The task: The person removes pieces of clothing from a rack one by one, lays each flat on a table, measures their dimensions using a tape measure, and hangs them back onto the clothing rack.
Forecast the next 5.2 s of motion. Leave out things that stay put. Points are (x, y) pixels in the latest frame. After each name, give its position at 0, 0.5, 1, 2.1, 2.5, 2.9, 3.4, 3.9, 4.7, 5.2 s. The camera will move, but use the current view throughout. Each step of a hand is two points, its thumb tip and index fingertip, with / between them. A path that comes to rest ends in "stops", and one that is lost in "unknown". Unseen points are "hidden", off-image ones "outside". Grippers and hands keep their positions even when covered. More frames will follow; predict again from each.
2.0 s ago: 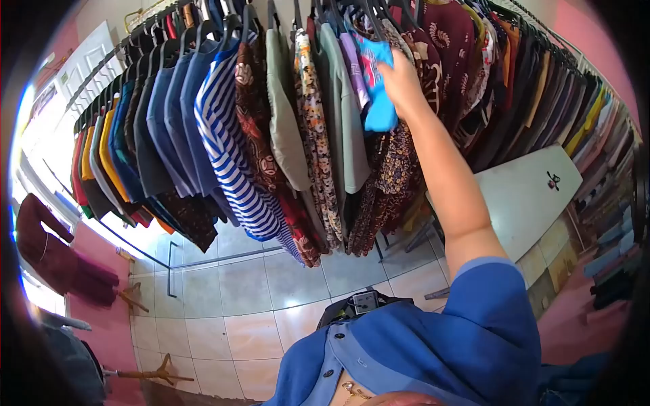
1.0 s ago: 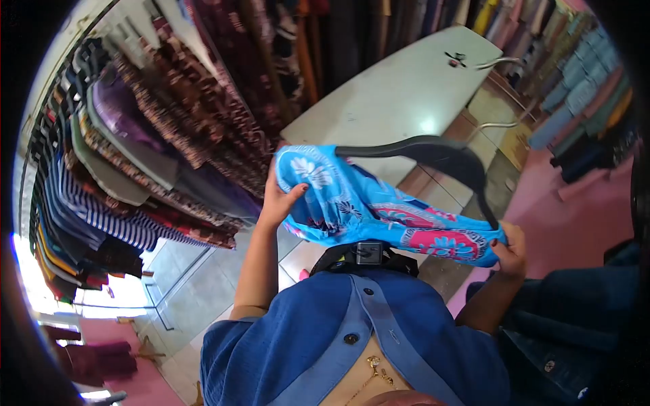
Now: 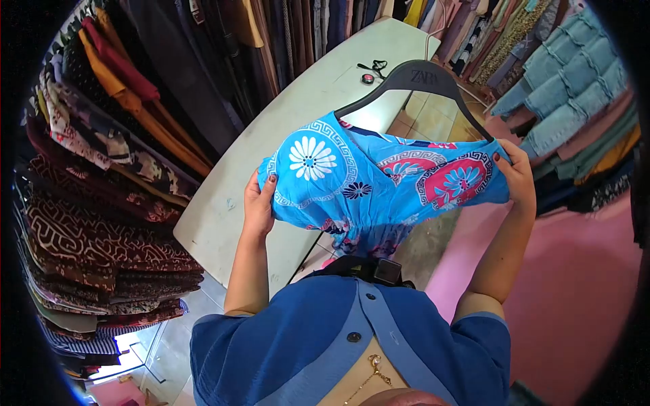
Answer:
blue floral dress on black hanger: (378, 185) (380, 121) (340, 122) (345, 158) stops
black retractable tape measure with strap: (368, 78) (368, 78) hidden (393, 94) (389, 86) (343, 148) (337, 143) (336, 148) (363, 115) (389, 96)
left hand: (272, 175)/(275, 165) (277, 146)/(273, 138) (262, 152)/(261, 150) (315, 187)/(294, 176) (316, 178)/(302, 171) (335, 159)/(339, 159) (298, 193)/(298, 195) (299, 197)/(292, 195) (306, 196)/(293, 195) (305, 197)/(293, 195)
right hand: (493, 156)/(487, 146) (459, 54)/(450, 52) (367, 58)/(364, 56) (391, 97)/(384, 84) (386, 83)/(377, 85) (346, 148)/(335, 143) (339, 148)/(331, 142) unknown

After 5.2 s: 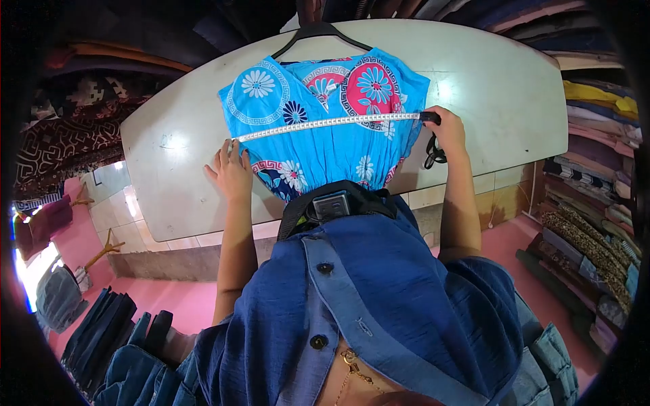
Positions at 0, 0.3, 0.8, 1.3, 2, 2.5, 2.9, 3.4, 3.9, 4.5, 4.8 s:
blue floral dress on black hanger: (325, 132) (325, 132) (325, 132) (325, 132) (327, 123) (316, 146) (317, 141) (321, 138) (323, 131) (318, 141) (318, 141)
black retractable tape measure with strap: (430, 117) (433, 117) (434, 118) (434, 118) (430, 104) (394, 106) (388, 78) (383, 78) (386, 80) (332, 61) (358, 58)
left hand: (244, 153)/(235, 142) (244, 153)/(235, 142) (243, 153)/(235, 142) (243, 154)/(235, 142) (253, 83)/(257, 74) (222, 159)/(226, 154) (258, 117)/(258, 104) (324, 72)/(328, 66) (290, 65)/(293, 56) (315, 62)/(319, 64) (295, 63)/(291, 64)
right hand: (427, 123)/(429, 112) (430, 123)/(431, 112) (432, 124)/(432, 112) (431, 123)/(432, 111) (426, 108)/(430, 96) (392, 109)/(393, 96) (383, 86)/(387, 72) (380, 85)/(382, 73) (383, 86)/(386, 75) (334, 65)/(333, 54) (358, 63)/(358, 54)

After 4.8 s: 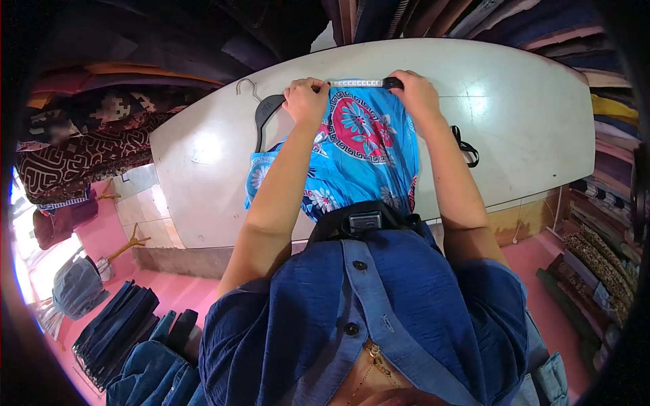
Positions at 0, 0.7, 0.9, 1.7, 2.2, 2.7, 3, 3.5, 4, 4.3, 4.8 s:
blue floral dress on black hanger: (350, 164) (350, 164) (350, 164) (347, 161) (353, 152) (408, 141) (378, 121) (318, 144) (350, 123) (365, 130) (343, 123)
black retractable tape measure with strap: (392, 83) (410, 84) (412, 84) (478, 164) (490, 206) (496, 237) (566, 179) (466, 147) (567, 311) (544, 210) (531, 134)
right hand: (392, 89)/(391, 80) (411, 89)/(409, 79) (412, 89)/(409, 79) (480, 168)/(475, 157) (422, 206)/(421, 207) (497, 223)/(493, 226) (581, 164)/(581, 149) (468, 133)/(481, 111) (572, 303)/(578, 301) (555, 198)/(562, 190) (528, 119)/(532, 109)

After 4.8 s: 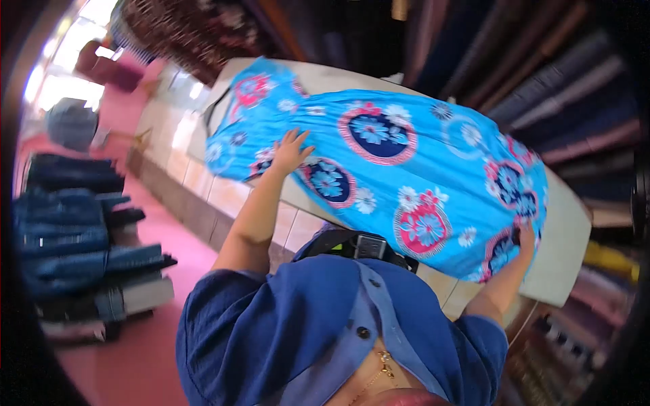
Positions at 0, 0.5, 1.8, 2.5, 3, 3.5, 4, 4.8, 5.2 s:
black retractable tape measure with strap: (517, 235) (366, 172) (282, 137) (299, 141) (339, 155) (370, 166) (396, 178) (445, 198) (449, 200)
left hand: (311, 153)/(305, 132) (291, 156)/(301, 155) (221, 125)/(220, 121) (233, 138)/(226, 122) (238, 139)/(237, 124) (247, 144)/(250, 129) (259, 149)/(261, 132) (271, 150)/(277, 136) (281, 152)/(283, 136)
right hand: (519, 220)/(527, 216) (361, 174)/(367, 159) (285, 143)/(288, 135) (302, 148)/(306, 138) (346, 163)/(351, 152) (373, 174)/(380, 163) (398, 185)/(404, 176) (444, 204)/(450, 195) (447, 206)/(454, 197)

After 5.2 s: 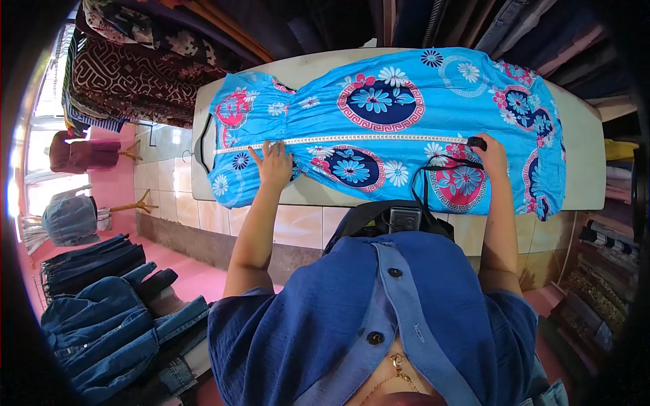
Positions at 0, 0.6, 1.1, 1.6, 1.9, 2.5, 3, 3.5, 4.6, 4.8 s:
blue floral dress on black hanger: (361, 132) (361, 132) (361, 132) (361, 132) (361, 132) (361, 132) (361, 132) (361, 132) (366, 130) (376, 139)
black retractable tape measure with strap: (476, 143) (475, 142) (494, 146) (556, 155) (571, 159) (579, 164) (579, 164) (579, 164) hidden (593, 109)
left hand: (289, 157)/(285, 141) (309, 156)/(302, 141) (320, 158)/(316, 142) (326, 152)/(315, 141) (327, 155)/(314, 141) (326, 160)/(313, 140) (326, 159)/(312, 140) (322, 160)/(310, 140) (332, 183)/(325, 178) (351, 199)/(352, 188)
right hand: (475, 149)/(478, 138) (472, 148)/(476, 139) (491, 152)/(493, 141) (549, 160)/(550, 151) (563, 163)/(564, 153) (571, 169)/(571, 159) stops

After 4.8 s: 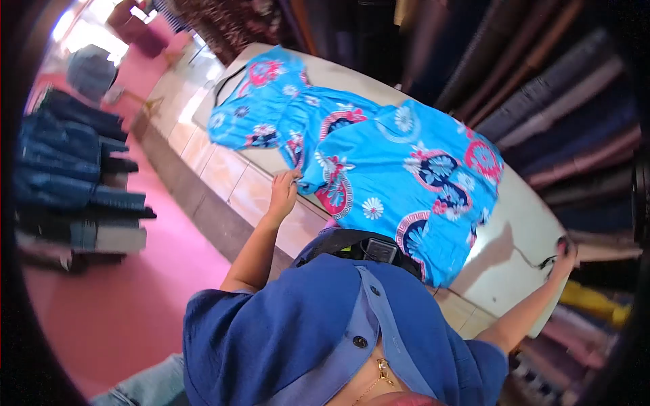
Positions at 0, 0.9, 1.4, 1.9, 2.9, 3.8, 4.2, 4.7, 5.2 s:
blue floral dress on black hanger: (355, 162) (352, 132) (355, 142) (298, 126) (224, 73) (250, 60) (238, 23) outside outside
black retractable tape measure with strap: (562, 247) (533, 226) stops
left hand: (292, 182)/(298, 174) (210, 126)/(207, 125) (213, 116)/(210, 116) (171, 108)/(176, 115) (144, 37)/(141, 36) outside outside (174, 26)/(182, 27) (190, 69)/(193, 70)
right hand: (562, 243)/(567, 243) (396, 169)/(416, 171) (402, 155)/(416, 158) (284, 90)/(293, 84) (175, 34)/(179, 29) (134, 27)/(138, 22) (134, 2)/outside outside outside

